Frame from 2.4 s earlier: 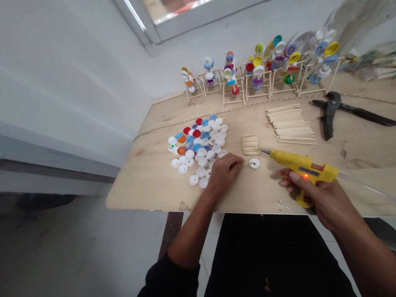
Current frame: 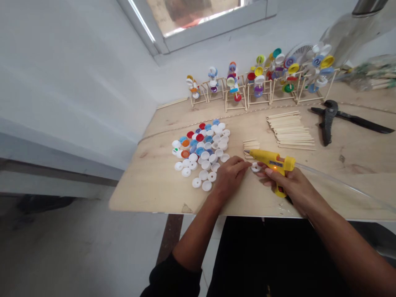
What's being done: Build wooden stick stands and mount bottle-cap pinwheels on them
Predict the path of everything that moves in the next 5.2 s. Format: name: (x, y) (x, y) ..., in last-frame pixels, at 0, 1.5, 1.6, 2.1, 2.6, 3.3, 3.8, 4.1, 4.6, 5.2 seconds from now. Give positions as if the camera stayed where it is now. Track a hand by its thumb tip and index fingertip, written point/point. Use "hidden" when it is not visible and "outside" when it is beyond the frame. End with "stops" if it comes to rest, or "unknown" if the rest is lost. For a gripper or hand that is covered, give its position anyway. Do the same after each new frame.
yellow hot glue gun: (275, 162) (274, 162) (274, 162) (295, 170) (296, 170) stops
left hand: (246, 167)/(253, 167) (244, 167)/(251, 168) (244, 167)/(251, 168) (249, 175)/(252, 165) (254, 181)/(255, 167) (243, 178)/(244, 164) (242, 172)/(247, 163) (245, 170)/(250, 167) (243, 171)/(246, 168) (224, 185)/(226, 180)
right hand: (263, 168)/(258, 164) (262, 168)/(258, 164) (262, 168)/(257, 164) (282, 174)/(276, 167) (285, 176)/(276, 169) (285, 176)/(277, 171) (285, 178)/(277, 172) stops

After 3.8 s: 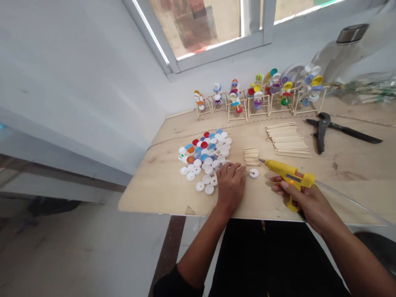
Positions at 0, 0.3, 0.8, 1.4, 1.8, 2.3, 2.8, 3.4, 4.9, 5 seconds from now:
yellow hot glue gun: (291, 175) (291, 176) (291, 175) (292, 175) (292, 175) (291, 174) (292, 173) (292, 173) (290, 191) (290, 191)
short wooden stick: hidden hidden hidden hidden hidden hidden hidden (252, 164) (247, 179) (247, 179)
left hand: (242, 176)/(246, 168) (244, 175)/(249, 172) (243, 175)/(245, 173) (225, 188)/(227, 183) (213, 187)/(214, 181) (209, 179)/(213, 174) (244, 164)/(247, 167) (247, 163)/(249, 166) (249, 176)/(249, 182) (249, 176)/(249, 182)
right hand: (279, 181)/(273, 177) (279, 182)/(273, 178) (279, 181)/(274, 178) (280, 183)/(275, 178) (280, 182)/(276, 179) (279, 182)/(274, 178) (280, 179)/(274, 177) (281, 179)/(274, 178) (277, 200)/(283, 204) (277, 200)/(282, 203)

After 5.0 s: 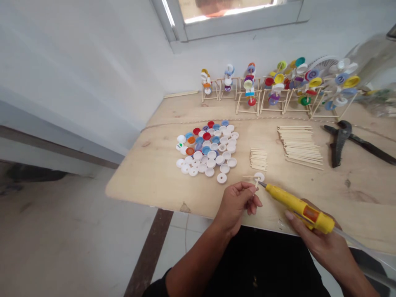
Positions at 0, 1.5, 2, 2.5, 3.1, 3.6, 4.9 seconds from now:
yellow hot glue gun: (301, 209) (306, 206) (324, 214) (388, 158) (352, 156) (355, 161) (355, 161)
short wooden stick: (256, 188) (256, 187) (258, 185) (259, 186) (260, 186) (259, 187) (269, 177)
left hand: (259, 187)/(256, 191) (258, 188)/(257, 192) (260, 188)/(259, 192) (261, 188)/(261, 192) (263, 188)/(262, 192) (262, 190)/(260, 190) (252, 180)/(255, 178)
right hand: (286, 217)/(290, 220) (293, 211)/(294, 210) (310, 222)/(301, 212) (371, 162)/(377, 160) (358, 163)/(354, 157) (369, 167)/(367, 156) (274, 180)/(273, 180)

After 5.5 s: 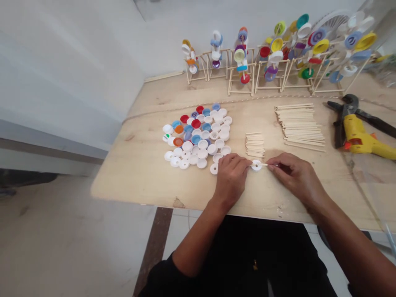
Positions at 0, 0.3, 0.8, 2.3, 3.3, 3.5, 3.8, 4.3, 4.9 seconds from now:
short wooden stick: (252, 165) (253, 165) (253, 165) (253, 165) hidden hidden hidden hidden (260, 177)
left hand: (248, 167)/(253, 165) (247, 166)/(253, 165) (246, 166)/(253, 165) (247, 167)/(254, 166) (264, 187)/(260, 165) (263, 187)/(260, 165) (263, 187)/(260, 164) (260, 185)/(258, 162) (251, 188)/(259, 176)
right hand: (270, 166)/(266, 166) (270, 166)/(265, 167) (270, 166)/(265, 166) (270, 166)/(265, 167) (275, 168)/(268, 166) (275, 168)/(268, 166) (274, 167)/(267, 166) (281, 166)/(275, 162) (289, 183)/(282, 178)

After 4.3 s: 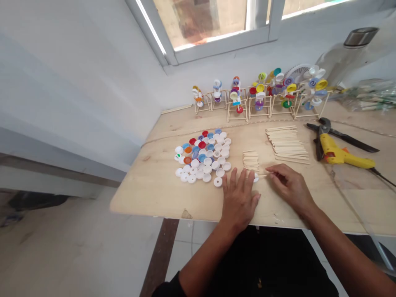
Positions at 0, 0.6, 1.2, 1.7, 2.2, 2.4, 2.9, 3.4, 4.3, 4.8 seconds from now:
white bottle cap with hole: (256, 177) (255, 178) (256, 178) (257, 191) (253, 194) (252, 194) (251, 194) (247, 194) stops
short wooden stick: hidden (255, 186) (255, 186) (258, 200) (249, 203) (249, 203) (249, 204) (247, 204) (245, 201) (246, 200)
short wooden stick: (262, 175) (256, 168) (257, 169) (256, 181) (256, 186) (256, 186) (254, 185) (247, 184) (244, 182) (245, 181)
left hand: (256, 194)/(252, 174) (247, 195)/(253, 185) (256, 190)/(252, 195) (262, 207)/(257, 211) (219, 191)/(218, 184) (220, 188)/(219, 182) (213, 189)/(213, 183) (218, 192)/(220, 186) (240, 197)/(246, 190) (238, 197)/(245, 190)
right hand: (270, 176)/(266, 172) (278, 190)/(273, 186) (270, 187)/(266, 183) (265, 196)/(261, 192) (262, 200)/(257, 193) (262, 199)/(257, 193) (256, 200)/(254, 192) (251, 198)/(247, 191) (251, 196)/(246, 188) (280, 178)/(275, 170)

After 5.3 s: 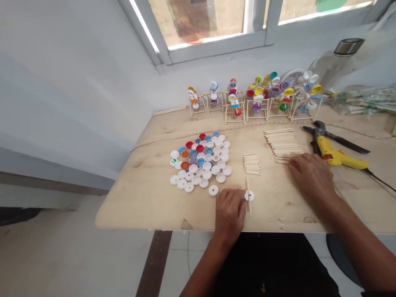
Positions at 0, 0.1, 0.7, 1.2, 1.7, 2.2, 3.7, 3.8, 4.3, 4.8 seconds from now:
short wooden stick: (253, 174) (253, 174) (253, 174) (252, 174) (254, 177) (258, 178) (258, 195) stops
right hand: (291, 164)/(291, 164) (291, 163)/(291, 165) (291, 159)/(289, 161) (258, 176)/(257, 176) (261, 177)/(261, 180) (264, 180)/(265, 184) (264, 197)/(261, 198) stops

